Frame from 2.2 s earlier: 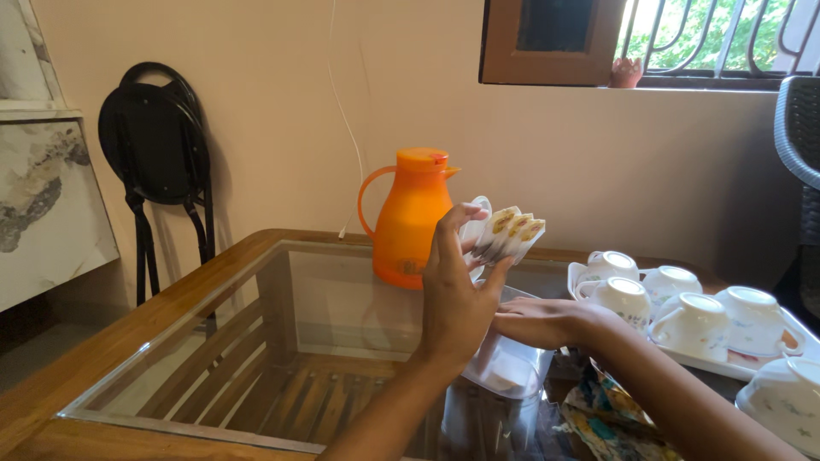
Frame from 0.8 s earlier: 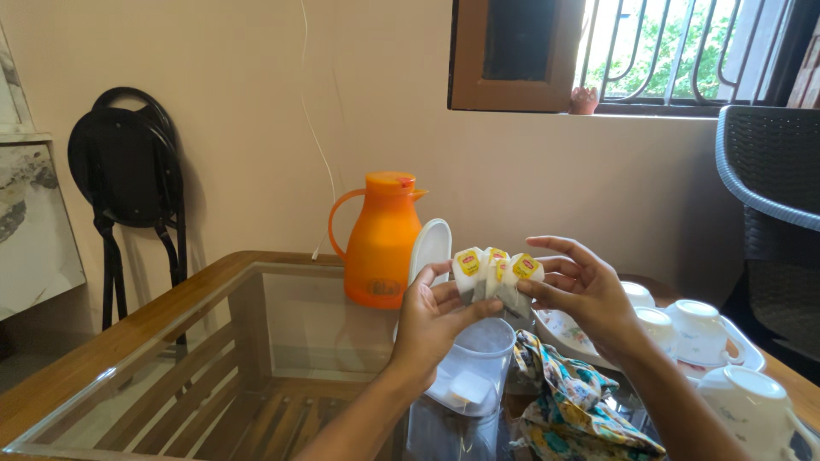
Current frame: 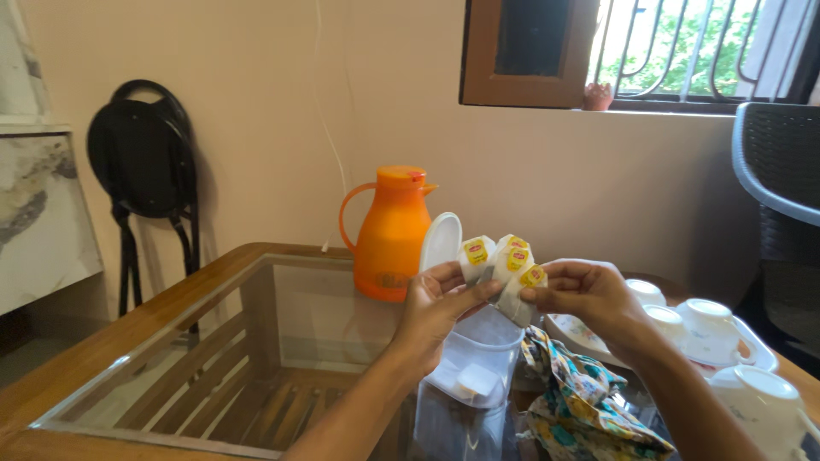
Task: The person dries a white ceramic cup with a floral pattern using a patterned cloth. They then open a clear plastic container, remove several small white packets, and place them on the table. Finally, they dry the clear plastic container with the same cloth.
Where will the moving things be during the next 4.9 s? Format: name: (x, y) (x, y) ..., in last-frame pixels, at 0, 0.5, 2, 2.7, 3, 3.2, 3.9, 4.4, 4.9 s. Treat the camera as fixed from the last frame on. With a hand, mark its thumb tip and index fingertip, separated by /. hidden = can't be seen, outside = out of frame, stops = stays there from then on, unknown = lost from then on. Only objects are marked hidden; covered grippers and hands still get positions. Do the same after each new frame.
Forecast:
bunch of white tea bags with yellow tags: (505, 271) (411, 341) (379, 395) (419, 414) stops
white tea bag with yellow tag: hidden hidden hidden hidden hidden hidden (433, 338) (389, 386) (378, 417)
left hand: (493, 286)/(491, 264) (397, 351)/(403, 324) (373, 372)/(340, 364) (473, 334)/(483, 333) (468, 347)/(474, 345) (466, 349)/(470, 346) (415, 326)/(420, 322) (358, 374)/(384, 378) (473, 334)/(479, 315)
right hand: (532, 299)/(526, 284) (448, 347)/(454, 313) (398, 434)/(388, 370) (514, 317)/(513, 324) (518, 316)/(516, 331) (515, 318)/(518, 334) (507, 299)/(510, 316) (480, 327)/(478, 317) (518, 284)/(515, 296)

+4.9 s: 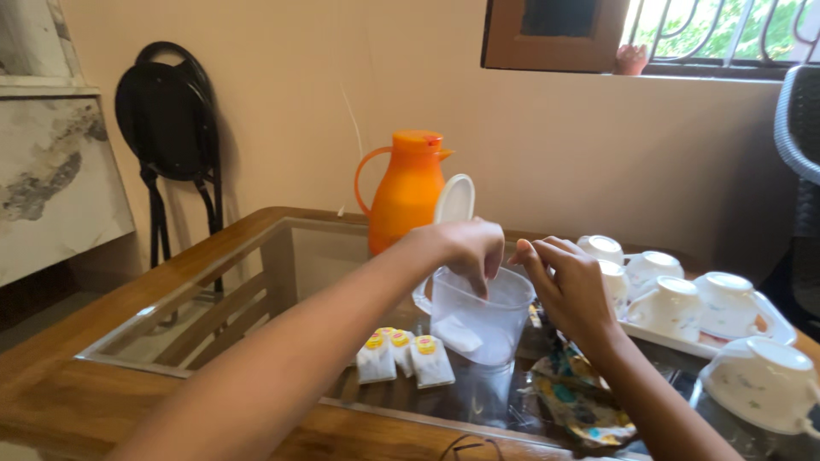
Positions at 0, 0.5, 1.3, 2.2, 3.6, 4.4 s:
white tea bag with yellow tag: (457, 334) (457, 334) (472, 317) (460, 274) (456, 291) (411, 370)
left hand: (477, 296)/(484, 279) (474, 316)/(479, 302) (467, 303)/(472, 292) (440, 281)/(444, 263) (488, 331)/(449, 255) (410, 357)/(400, 326)
right hand: (521, 246)/(518, 258) (530, 239)/(525, 260) (511, 280)/(514, 288) (474, 294)/(473, 268) (475, 286)/(480, 255) (494, 264)/(487, 252)

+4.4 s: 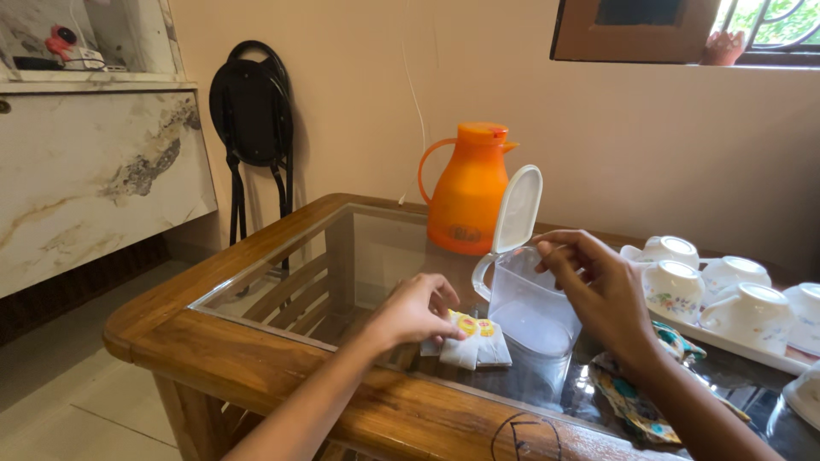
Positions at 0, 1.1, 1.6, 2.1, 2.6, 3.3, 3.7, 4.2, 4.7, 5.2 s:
clear plastic container with white hinged lid: (534, 305) (534, 305) (521, 292) (533, 296) (518, 277) (525, 275) (506, 266) (503, 268) (503, 260) (511, 267)
colourful patterned cloth: (653, 391) (631, 283) (578, 279) (621, 261) (553, 264) (556, 252) (527, 250) (525, 249) (519, 249) (521, 243)
left hand: (460, 335)/(451, 306) (532, 301)/(464, 197) (540, 319)/(521, 207) (544, 327)/(538, 252) (524, 305)/(507, 244) (530, 301)/(514, 243) (518, 288)/(507, 228) (518, 291)/(505, 224) (513, 286)/(501, 218) (510, 271)/(514, 236)
right hand: (547, 252)/(541, 241) (647, 283)/(638, 273) (591, 282)/(580, 278) (642, 259)/(628, 263) (551, 284)/(556, 249) (549, 252)/(550, 244) (512, 287)/(509, 245) (518, 283)/(510, 251) (517, 278)/(515, 236) (505, 289)/(503, 232)

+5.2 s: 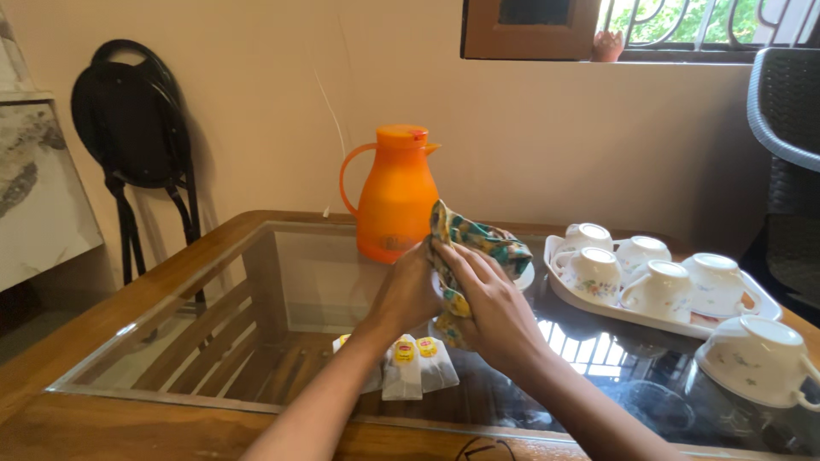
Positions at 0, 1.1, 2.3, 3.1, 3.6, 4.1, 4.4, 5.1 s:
clear plastic container with white hinged lid: (461, 282) (452, 282) (448, 249) (460, 215) (451, 215) (460, 218) (446, 218) (462, 208)
colourful patterned cloth: (474, 259) (495, 262) (489, 244) (444, 286) (453, 286) (480, 291) (477, 279) (493, 268)
left hand: (459, 283)/(458, 245) (457, 305)/(433, 248) (408, 231)/(424, 246) (404, 224)/(430, 220) (410, 216)/(427, 218) (426, 222)/(455, 212) (407, 213)/(459, 228) (424, 213)/(474, 218)
right hand: (457, 306)/(449, 244) (484, 268)/(482, 236) (481, 279)/(473, 232) (448, 288)/(452, 247) (443, 283)/(460, 249) (456, 278)/(474, 240) (467, 279)/(475, 243) (488, 260)/(505, 213)

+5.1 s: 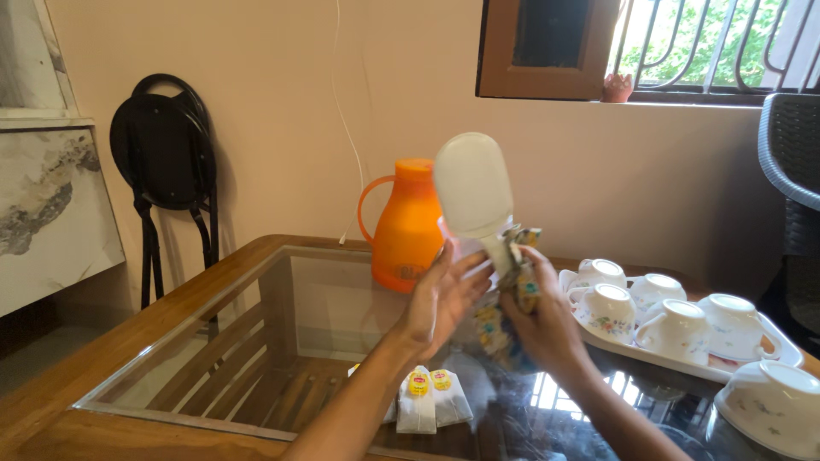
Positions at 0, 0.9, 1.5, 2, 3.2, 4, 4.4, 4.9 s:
clear plastic container with white hinged lid: (479, 241) (473, 299) (465, 288) (466, 285) (467, 279) (467, 292) (481, 287) (481, 282)
colourful patterned cloth: (509, 301) (538, 306) (505, 271) (505, 273) (518, 282) (503, 301) (527, 281) (534, 282)
left hand: (443, 245)/(491, 250) (456, 338)/(453, 233) (462, 322)/(442, 241) (464, 321)/(442, 242) (461, 318)/(441, 243) (476, 325)/(452, 245) (475, 336)/(460, 251) (475, 329)/(453, 246)
right hand: (504, 292)/(522, 247) (529, 316)/(515, 274) (505, 337)/(484, 278) (505, 328)/(487, 278) (518, 298)/(519, 252) (488, 300)/(491, 263) (538, 270)/(530, 262) (549, 275)/(533, 283)

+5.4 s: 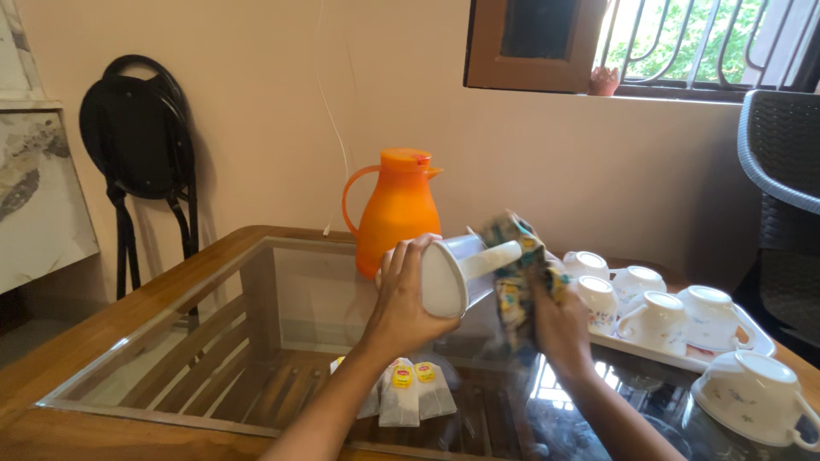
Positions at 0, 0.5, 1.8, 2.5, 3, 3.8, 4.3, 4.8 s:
clear plastic container with white hinged lid: (461, 273) (449, 261) (449, 261) (459, 270) (458, 270) (464, 276) stops
colourful patterned cloth: (520, 279) (490, 308) (491, 328) (505, 330) (505, 332) (513, 329) (517, 280) (513, 284)
left hand: (456, 314)/(434, 235) (463, 300)/(418, 228) (459, 296)/(423, 225) (459, 313)/(435, 233) (459, 312)/(434, 231) (459, 319)/(443, 239) (465, 324)/(450, 236) (470, 322)/(459, 240)
right hand: (534, 269)/(531, 277) (489, 319)/(482, 270) (496, 322)/(483, 275) (506, 300)/(498, 261) (502, 302)/(496, 271) (506, 299)/(498, 275) (501, 287)/(501, 246) (500, 286)/(503, 253)

